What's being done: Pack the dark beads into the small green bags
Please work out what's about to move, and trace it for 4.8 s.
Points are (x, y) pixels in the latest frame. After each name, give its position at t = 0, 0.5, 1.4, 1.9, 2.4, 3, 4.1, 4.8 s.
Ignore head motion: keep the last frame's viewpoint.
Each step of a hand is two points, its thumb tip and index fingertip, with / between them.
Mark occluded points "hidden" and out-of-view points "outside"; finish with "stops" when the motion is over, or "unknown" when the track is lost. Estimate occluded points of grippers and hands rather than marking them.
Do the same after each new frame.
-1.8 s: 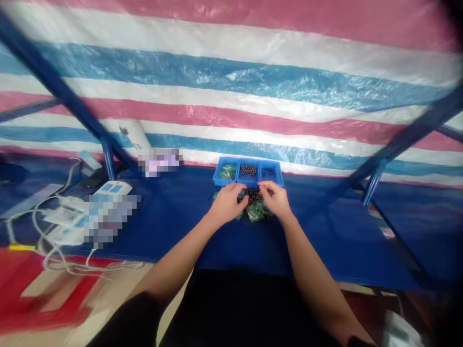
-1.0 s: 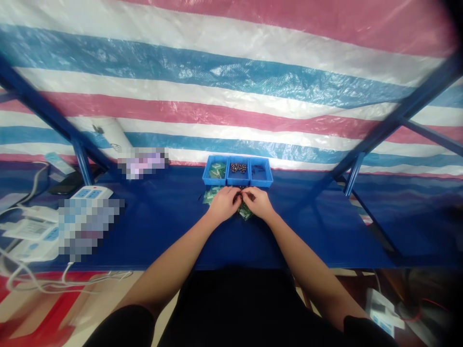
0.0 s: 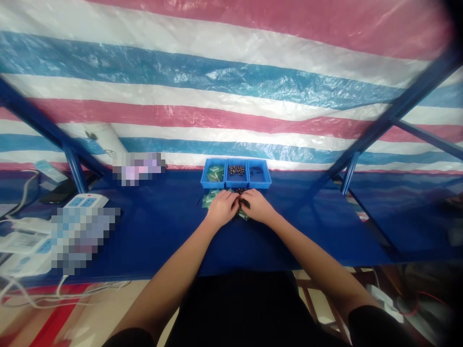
right hand: (243, 203)/(239, 202) (244, 198)/(241, 196) (243, 195)/(240, 196) (241, 195)/(239, 195) (240, 196)/(234, 193) (240, 195)/(236, 191) stops

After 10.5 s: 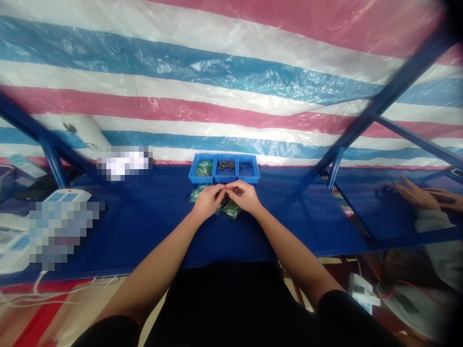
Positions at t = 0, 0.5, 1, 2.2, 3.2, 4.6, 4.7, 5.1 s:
right hand: (229, 191)/(226, 187) (229, 191)/(226, 187) (229, 191)/(226, 187) (229, 190)/(228, 187) (240, 185)/(239, 179) (228, 195)/(230, 195) stops

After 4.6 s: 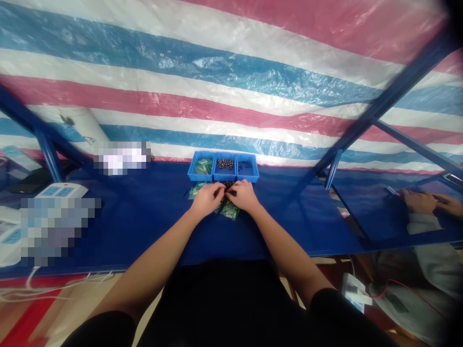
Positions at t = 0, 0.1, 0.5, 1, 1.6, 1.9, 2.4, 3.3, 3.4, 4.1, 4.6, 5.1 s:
right hand: (227, 194)/(228, 194) (226, 194)/(228, 195) (227, 194)/(229, 195) (231, 190)/(229, 188) (229, 192)/(226, 187) stops

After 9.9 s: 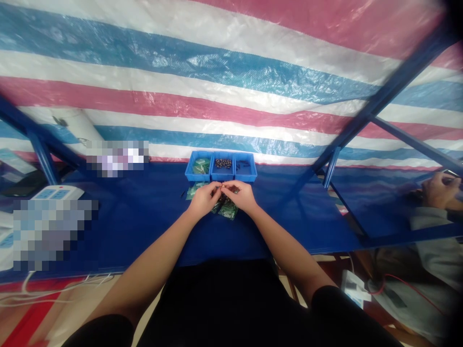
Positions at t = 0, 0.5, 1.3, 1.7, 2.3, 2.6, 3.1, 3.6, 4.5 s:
right hand: (224, 189)/(223, 185) (224, 189)/(223, 184) (225, 189)/(223, 184) (228, 185)/(226, 178) (244, 185)/(244, 186) (243, 187)/(242, 187) (243, 189)/(241, 189) (244, 183)/(244, 183) (232, 195)/(228, 193)

